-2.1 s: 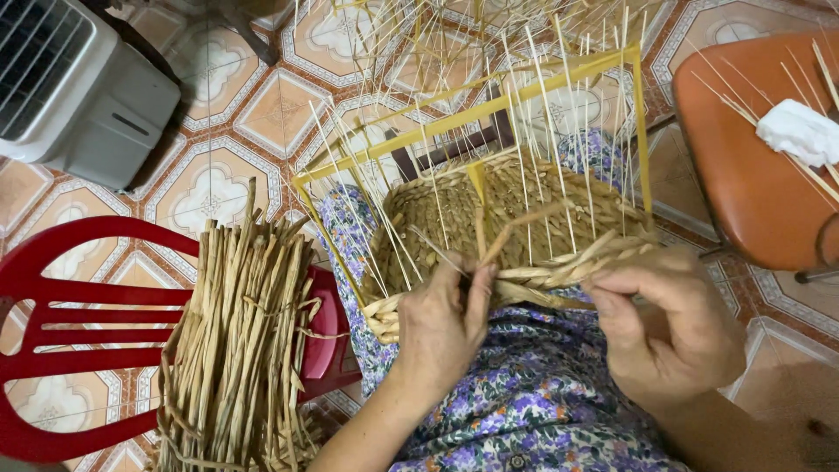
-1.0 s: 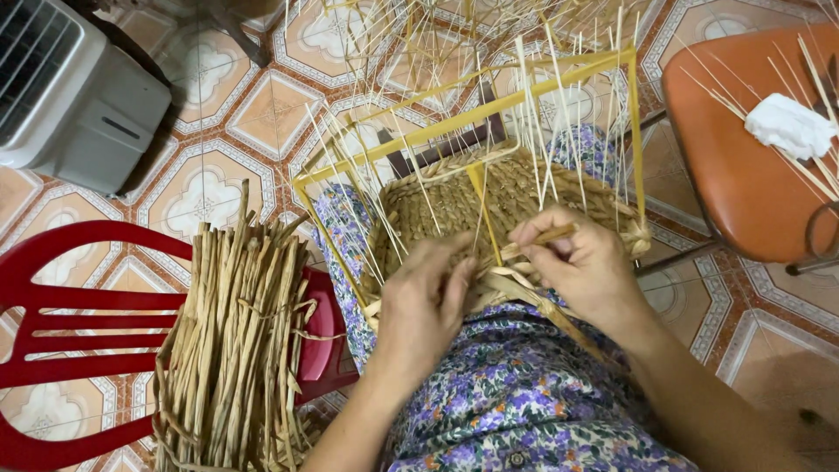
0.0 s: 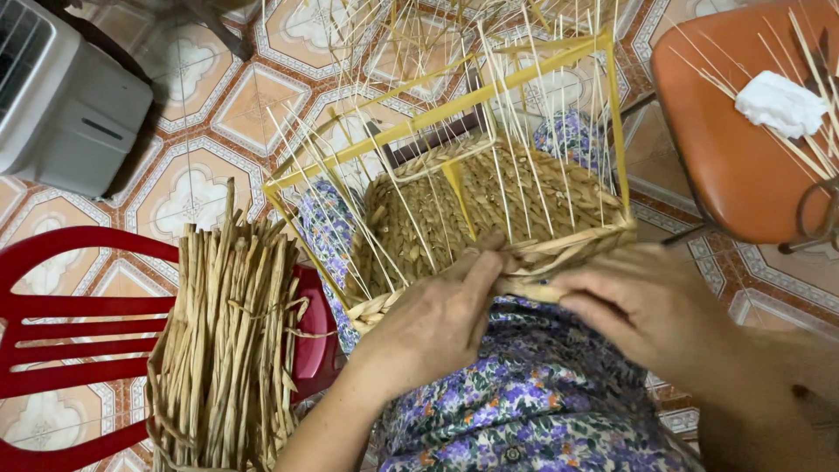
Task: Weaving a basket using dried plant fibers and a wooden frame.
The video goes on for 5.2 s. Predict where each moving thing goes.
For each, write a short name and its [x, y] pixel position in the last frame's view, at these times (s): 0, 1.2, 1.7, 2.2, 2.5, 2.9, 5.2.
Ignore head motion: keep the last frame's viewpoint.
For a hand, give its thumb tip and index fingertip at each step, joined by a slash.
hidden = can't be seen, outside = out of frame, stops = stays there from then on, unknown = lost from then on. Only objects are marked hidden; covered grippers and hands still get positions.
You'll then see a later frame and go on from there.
short dried fiber strand: [570, 241] [552, 285] [542, 291] [551, 263] [544, 235] hidden hidden
thin dried fiber strand: [540, 291] [712, 148] [738, 206] [673, 207] [700, 179] [731, 309] [584, 285]
left hand: [481, 292]/[498, 267] [504, 246]/[503, 253] [492, 248]/[493, 246] [527, 276]/[529, 261] [514, 255]/[509, 272] [525, 264]/[523, 256] [139, 243]/[139, 227]
right hand: [558, 317]/[549, 292] [590, 238]/[578, 204] [627, 247]/[614, 215] [560, 267]/[557, 255] [597, 240]/[584, 203] [568, 245]/[540, 219] [638, 267]/[624, 218]

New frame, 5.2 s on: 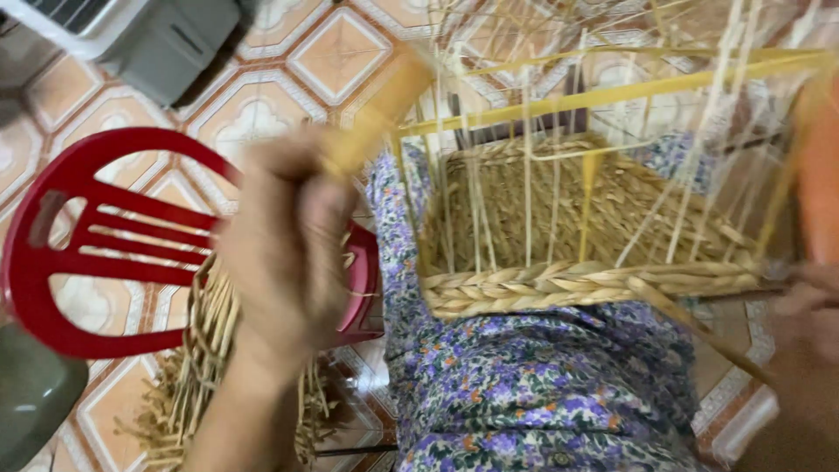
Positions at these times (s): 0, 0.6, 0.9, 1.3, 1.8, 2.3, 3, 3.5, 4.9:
woven basket with yellow frame: [583, 203] [619, 208] [617, 207] [615, 206] [600, 208] [601, 209] [597, 217] [594, 216] [601, 213]
thin dried fiber strand: [697, 330] [689, 321] [756, 378] [666, 329] [644, 324] outside [813, 205] [638, 192] [810, 255]
long wide dried fiber strand: [378, 115] outside outside outside outside outside outside [729, 337] outside
left hand: [333, 178]/[330, 160] [658, 321]/[666, 292] [681, 294]/[680, 274] [667, 305]/[659, 293] [647, 308]/[632, 310] [662, 310]/[650, 309] [673, 295]/[671, 290] [671, 285]/[666, 281] [693, 280]/[689, 245]
right hand: [776, 331]/[771, 274] outside unknown

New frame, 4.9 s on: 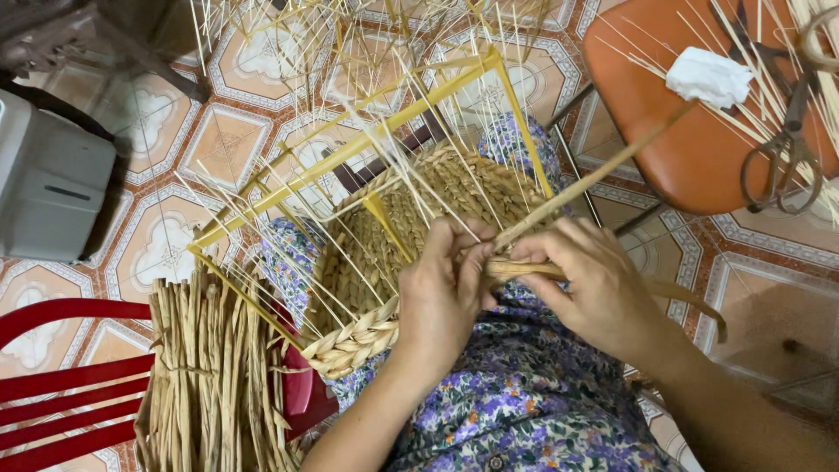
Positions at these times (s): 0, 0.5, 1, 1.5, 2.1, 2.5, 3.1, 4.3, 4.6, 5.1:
thin dried fiber strand: [593, 177] [577, 208] [563, 237] [550, 263] [572, 271] [559, 272] [612, 189] [596, 198] [600, 196] [579, 215]
long wide dried fiber strand: [649, 286] [624, 187] [663, 196] [598, 131] [628, 182] [586, 210] [661, 226] [594, 262] [587, 255] [610, 140]
left hand: [485, 247]/[473, 220] [497, 252]/[491, 251] [493, 260]/[490, 255] [490, 247]/[489, 250] [505, 248]/[517, 236] [479, 261]/[460, 217] [511, 247]/[509, 244] [496, 241]/[488, 229] [523, 230]/[518, 205] [548, 242]/[529, 244]
right hand: [521, 281]/[522, 255] [566, 258]/[537, 260] [533, 249]/[507, 238] [565, 240]/[545, 240] [594, 205]/[580, 196] [599, 289]/[575, 245] [565, 248]/[538, 225] [602, 228]/[585, 196] [618, 274]/[604, 253] [582, 193]/[571, 165]

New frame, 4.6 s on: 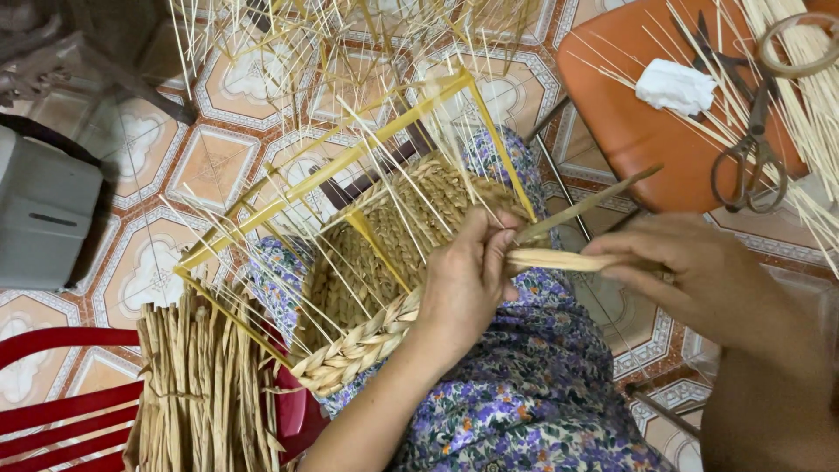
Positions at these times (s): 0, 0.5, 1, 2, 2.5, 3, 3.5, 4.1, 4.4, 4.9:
thin dried fiber strand: [587, 203] [568, 222] [551, 238] [599, 230] [566, 238] hidden hidden hidden [511, 260] [519, 273]
long wide dried fiber strand: [577, 261] [595, 149] [454, 109] [682, 167] [691, 99] [712, 152] [703, 164] [292, 176] [276, 269] [287, 311]
left hand: [514, 237]/[508, 213] [538, 248]/[520, 250] [522, 220]/[511, 217] [515, 233]/[512, 206] [535, 213]/[522, 221] [511, 222]/[521, 208] [500, 213]/[487, 210] [498, 279]/[490, 288] [500, 256]/[487, 222] [497, 259]/[485, 233]
right hand: [607, 279]/[593, 258] [570, 200]/[558, 174] [520, 179]/[503, 145] [801, 127]/[751, 147] [568, 249]/[568, 235] [545, 208]/[561, 199] [539, 219]/[515, 190] [502, 213]/[506, 202] [508, 215]/[502, 200] [510, 226]/[493, 216]

